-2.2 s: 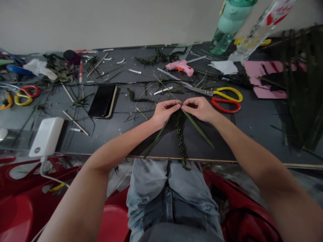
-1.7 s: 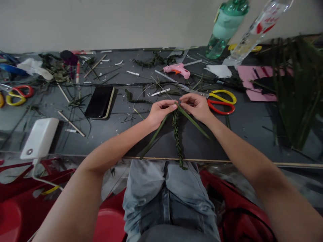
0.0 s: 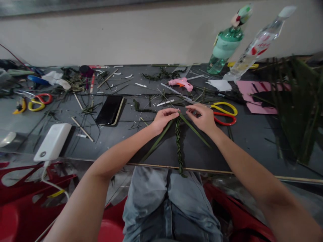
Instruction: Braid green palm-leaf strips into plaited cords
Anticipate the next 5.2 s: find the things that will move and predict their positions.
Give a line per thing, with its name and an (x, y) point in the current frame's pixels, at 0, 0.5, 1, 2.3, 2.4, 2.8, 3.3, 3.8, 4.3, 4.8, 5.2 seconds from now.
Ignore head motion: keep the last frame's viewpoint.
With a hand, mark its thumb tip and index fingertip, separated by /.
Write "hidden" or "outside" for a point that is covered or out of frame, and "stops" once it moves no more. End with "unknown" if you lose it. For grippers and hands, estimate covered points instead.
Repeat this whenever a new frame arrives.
left hand: (181, 114)/(179, 111) (179, 113)/(178, 110) (180, 113)/(179, 110) (181, 118)/(180, 109) (181, 118)/(180, 109) (181, 118)/(180, 108) (182, 119)/(181, 109) (182, 120)/(181, 110) (182, 120)/(182, 110) (184, 123)/(183, 112) (183, 116)/(183, 114)
right hand: (187, 112)/(184, 109) (186, 113)/(185, 105) (179, 121)/(181, 121) (188, 112)/(186, 111) (188, 111)/(187, 111) (184, 115)/(181, 113) (186, 116)/(184, 115) (185, 115)/(182, 116) (187, 110)/(185, 111) (180, 116)/(184, 115) (181, 117)/(183, 117)

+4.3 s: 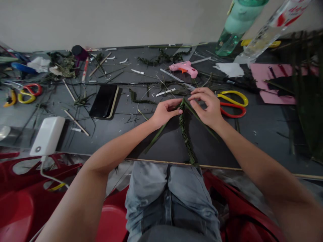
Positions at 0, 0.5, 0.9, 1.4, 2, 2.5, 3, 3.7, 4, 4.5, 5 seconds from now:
braided palm-leaf cord with loose strips: (185, 134) (186, 136) (185, 138) (185, 138) (185, 140) (185, 140) (183, 148) stops
white tape roll: hidden hidden hidden hidden hidden hidden hidden (145, 78) (146, 78) (169, 80) (174, 92)
thin stiff stem: hidden hidden hidden hidden hidden hidden (179, 103) (187, 90) (182, 92) (185, 100) (204, 86)
left hand: (183, 113)/(184, 101) (185, 116)/(185, 104) (185, 109)/(184, 106) (185, 108)/(182, 105) (186, 111)/(185, 106) (185, 109)/(183, 106) (184, 117)/(183, 113) (185, 117)/(185, 115) (159, 88)/(160, 88) (170, 92)/(170, 90) (180, 105)/(183, 99)
right hand: (190, 101)/(187, 102) (181, 108)/(186, 107) (182, 110)/(185, 110) (182, 111)/(185, 111) (184, 113)/(187, 113) (186, 107)/(188, 112) (184, 107)/(185, 106) (184, 97)/(191, 102) (186, 100)/(187, 104) (190, 95)/(186, 92) (187, 99)/(182, 99)

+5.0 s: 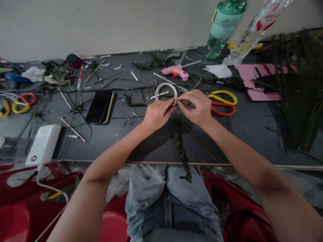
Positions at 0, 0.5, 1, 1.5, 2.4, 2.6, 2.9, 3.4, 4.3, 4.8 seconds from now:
white tape roll: (166, 95) (163, 94) (162, 94) (141, 75) (106, 71) stops
yellow glue stick: hidden hidden (171, 117) (171, 117) (171, 117) (171, 117) (171, 117) (167, 102) (137, 68) (137, 68)
yellow glue stick: hidden hidden hidden hidden (162, 110) (160, 108) (131, 58) (121, 59) stops
thin stiff stem: (194, 87) (194, 88) (186, 96) (180, 102) (177, 95) (176, 95) (177, 94) (177, 95) (189, 92) (187, 91)
left hand: (174, 107)/(176, 100) (172, 105)/(172, 103) (172, 108)/(175, 103) (145, 78)/(144, 75) (163, 111)/(158, 100) (158, 108)/(154, 111) (140, 68)/(136, 65) (160, 99)/(162, 97) (183, 119)/(174, 121) (181, 114)/(177, 116)
right hand: (179, 101)/(175, 101) (176, 104)/(173, 99) (176, 103)/(176, 104) (188, 95)/(188, 93) (180, 103)/(184, 98) (179, 105)/(181, 99) (180, 104)/(181, 98) (180, 104)/(181, 98) (185, 98)/(189, 77) (185, 100)/(188, 81)

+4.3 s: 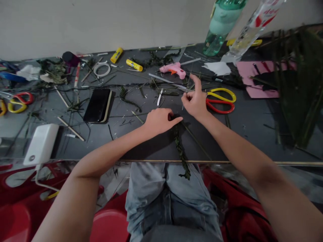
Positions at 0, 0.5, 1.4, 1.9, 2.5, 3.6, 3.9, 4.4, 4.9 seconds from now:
braided palm-leaf cord with loose strips: (179, 147) (179, 146) (175, 144) (173, 141) stops
thin stiff stem: (187, 90) (185, 89) (190, 81) (190, 88) (189, 90) stops
left hand: (181, 118)/(172, 120) (180, 113)/(176, 114) (182, 111)/(182, 114) (177, 107)/(179, 109) (176, 106)/(178, 107) (176, 106)/(177, 107) (176, 106)/(177, 107) (175, 106)/(176, 106) (173, 104)/(175, 106)
right hand: (183, 96)/(187, 75) (183, 99)/(186, 79) (184, 92)/(194, 75) (175, 100)/(176, 102) (174, 103)/(174, 104) (175, 103)/(174, 102) (174, 103)/(175, 99) (173, 102)/(174, 104) (172, 102)/(172, 104)

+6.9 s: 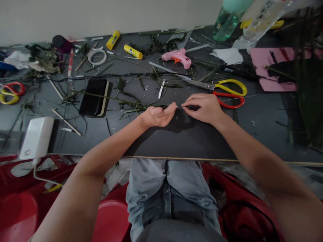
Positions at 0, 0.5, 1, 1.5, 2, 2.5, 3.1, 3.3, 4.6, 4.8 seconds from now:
thin stiff stem: (215, 106) (214, 112) (215, 115) (213, 111) (214, 109) (213, 111) (215, 113) (215, 114) (215, 110) (216, 110)
right hand: (184, 108)/(180, 109) (178, 111)/(178, 114) (179, 107)/(180, 110) (180, 106)/(177, 106) (181, 106)/(180, 108) (180, 105)/(179, 108) (179, 110)/(182, 111) stops

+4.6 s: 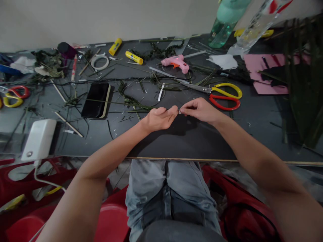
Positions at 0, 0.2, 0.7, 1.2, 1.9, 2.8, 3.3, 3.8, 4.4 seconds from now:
thin stiff stem: (212, 112) (212, 112) (212, 109) (212, 105) stops
left hand: (172, 114)/(177, 113) (170, 114)/(178, 114) (171, 108)/(174, 107) (173, 106)/(174, 107) (172, 107)/(175, 107) (171, 105)/(174, 105) (171, 106)/(174, 107) stops
right hand: (178, 112)/(179, 114) (176, 111)/(179, 115) (180, 107)/(178, 109) (181, 109)/(177, 107) (184, 107)/(179, 106) (181, 107)/(176, 104) stops

